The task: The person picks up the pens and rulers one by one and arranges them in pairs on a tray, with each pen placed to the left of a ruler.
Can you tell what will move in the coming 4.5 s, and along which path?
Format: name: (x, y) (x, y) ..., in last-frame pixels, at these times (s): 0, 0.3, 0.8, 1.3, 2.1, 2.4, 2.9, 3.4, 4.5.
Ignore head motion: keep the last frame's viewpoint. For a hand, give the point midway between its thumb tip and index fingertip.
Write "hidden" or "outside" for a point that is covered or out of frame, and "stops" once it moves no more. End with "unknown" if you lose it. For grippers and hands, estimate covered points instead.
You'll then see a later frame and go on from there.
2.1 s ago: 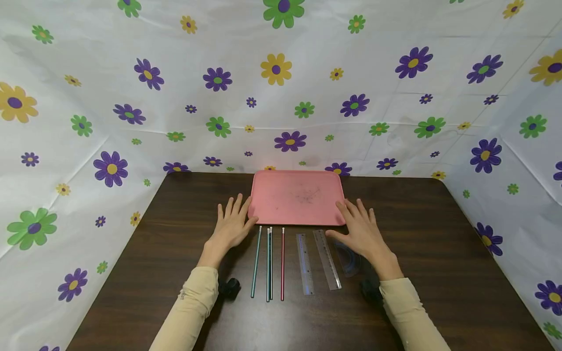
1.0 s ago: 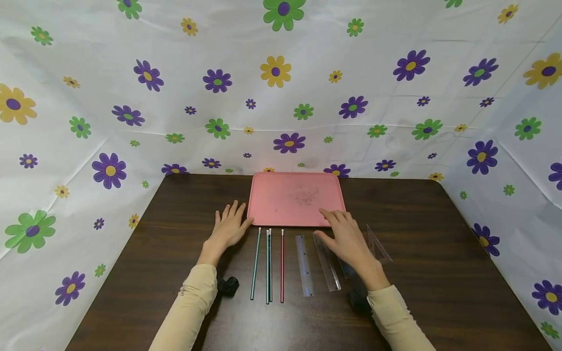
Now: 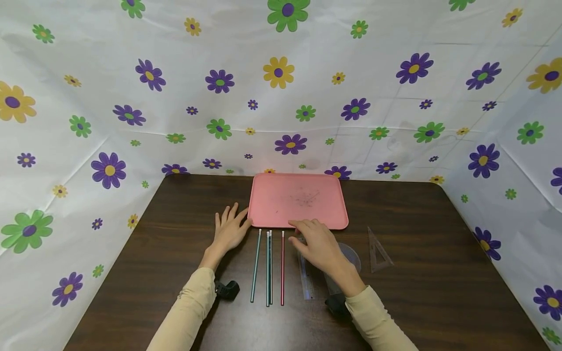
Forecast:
teal pencil: (256, 265) (256, 265) (256, 265) (256, 265) (255, 265) (254, 265) (254, 265) (256, 266) (262, 253)
right hand: (293, 232) (281, 238) (268, 236) (261, 239) (257, 250) (256, 250) (257, 250) (258, 251) (263, 239)

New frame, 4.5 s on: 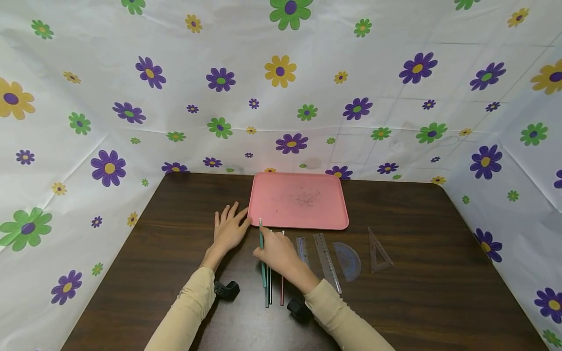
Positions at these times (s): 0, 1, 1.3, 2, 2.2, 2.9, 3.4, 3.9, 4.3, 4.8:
teal pencil: (263, 253) (267, 227) (267, 222) (269, 218) (269, 218) (265, 219) (264, 217) (261, 210) (260, 206) (259, 202)
right hand: (263, 239) (268, 217) (268, 212) (270, 209) (269, 208) (266, 217) (265, 214) (263, 211) stops

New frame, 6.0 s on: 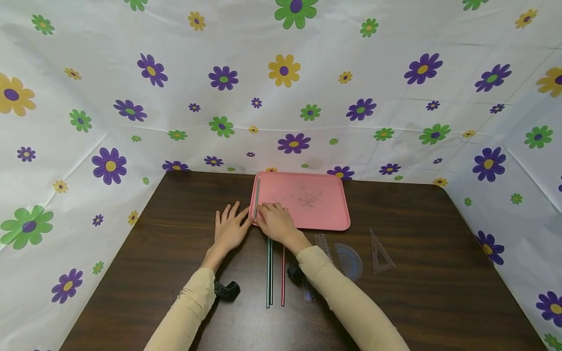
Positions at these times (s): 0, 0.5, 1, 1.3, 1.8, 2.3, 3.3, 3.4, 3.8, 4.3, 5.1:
right hand: (260, 213) (264, 216) (269, 219) (273, 223) (282, 233) (287, 239) (304, 258) (305, 259) (305, 260) (303, 257) (303, 256)

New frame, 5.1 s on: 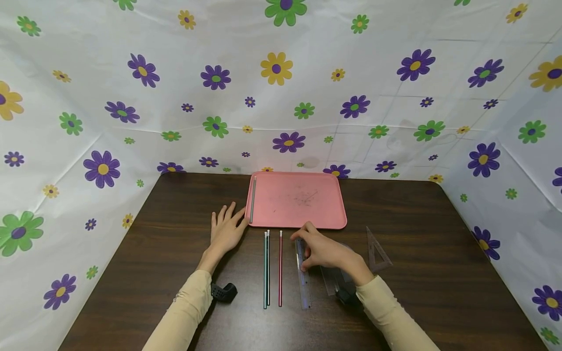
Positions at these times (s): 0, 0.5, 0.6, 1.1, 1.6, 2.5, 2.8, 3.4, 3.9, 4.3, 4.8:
clear bluish plastic ruler: (302, 274) (302, 274) (302, 274) (301, 268) (298, 261) (293, 244) (291, 239) (286, 232) (280, 220) (276, 212) (274, 209)
right hand: (299, 255) (299, 253) (299, 251) (297, 246) (295, 239) (296, 222) (294, 218) (289, 213) (284, 208) (279, 203) (277, 201)

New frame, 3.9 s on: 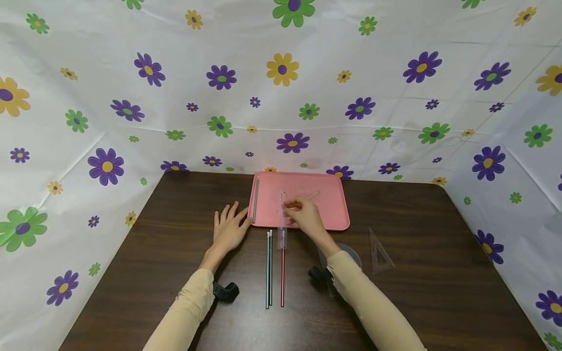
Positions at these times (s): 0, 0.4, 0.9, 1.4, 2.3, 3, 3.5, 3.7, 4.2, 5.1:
clear bluish plastic ruler: (283, 220) (279, 213) (277, 209) (274, 207) (266, 207) (264, 204) stops
right hand: (287, 208) (282, 203) (280, 202) (279, 199) (268, 213) (264, 217) (264, 217) (264, 216) (264, 216) (265, 223)

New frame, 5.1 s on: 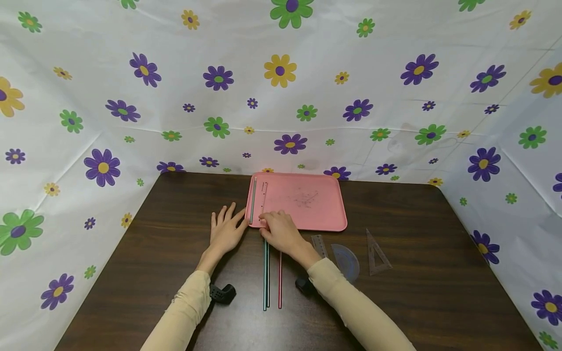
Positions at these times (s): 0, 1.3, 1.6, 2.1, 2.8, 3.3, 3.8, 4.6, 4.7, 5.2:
teal pencil: (264, 272) (264, 272) (267, 272) (266, 270) (269, 270) (268, 267) (268, 262) (273, 241) (274, 237) (283, 222)
right hand: (263, 225) (266, 248) (268, 250) (268, 249) (264, 243) (262, 239) (261, 233) (269, 217) (271, 217) (276, 211)

